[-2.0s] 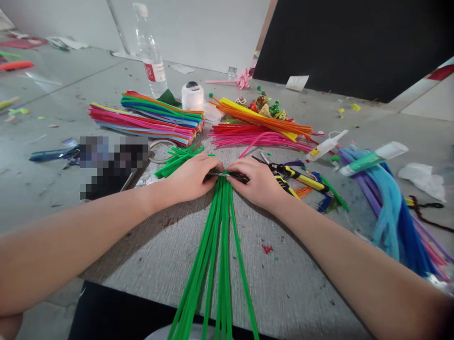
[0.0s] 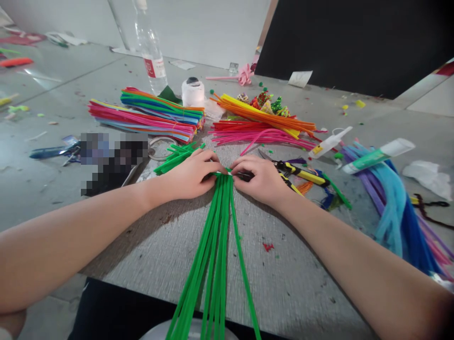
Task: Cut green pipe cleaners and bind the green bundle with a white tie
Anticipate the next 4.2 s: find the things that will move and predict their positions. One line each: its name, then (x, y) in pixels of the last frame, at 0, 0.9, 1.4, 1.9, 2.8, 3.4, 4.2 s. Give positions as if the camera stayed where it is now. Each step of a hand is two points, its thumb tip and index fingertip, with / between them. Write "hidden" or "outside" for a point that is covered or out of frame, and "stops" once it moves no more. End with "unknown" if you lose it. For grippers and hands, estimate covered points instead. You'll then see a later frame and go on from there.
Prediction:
left hand: (215, 177)/(225, 176) (214, 175)/(213, 175) (205, 173)/(204, 175) (186, 167)/(178, 165) (201, 211)/(211, 214) (192, 233)/(198, 246) (215, 207)/(200, 194)
right hand: (233, 177)/(232, 179) (232, 174)/(232, 179) (236, 178)/(237, 182) (235, 178)/(233, 179) (225, 215)/(224, 216) (220, 233)/(219, 227) (178, 309)/(197, 300)

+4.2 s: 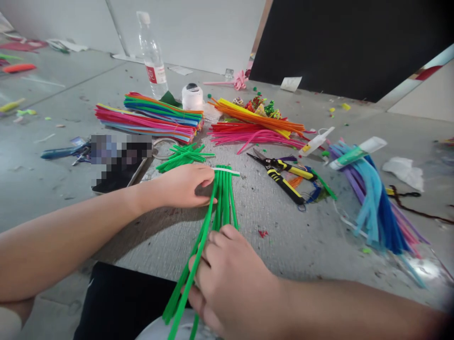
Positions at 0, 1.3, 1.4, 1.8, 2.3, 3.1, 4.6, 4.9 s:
bundle of long green pipe cleaners: (215, 236) (214, 235) (215, 234) (215, 239) (212, 243) (213, 248) (210, 244) (208, 244)
left hand: (215, 200)/(202, 188) (215, 202)/(201, 195) (212, 202)/(201, 196) (209, 200)/(204, 196) (210, 200)/(206, 197) (211, 204)/(204, 196) (205, 203)/(199, 200) (205, 201)/(199, 200)
right hand: (185, 288)/(202, 280) (177, 266)/(195, 270) (167, 270)/(196, 263) (192, 239)/(199, 248) (208, 237)/(214, 258) (212, 228)/(220, 235) (219, 221)/(216, 220) (215, 226)/(214, 232)

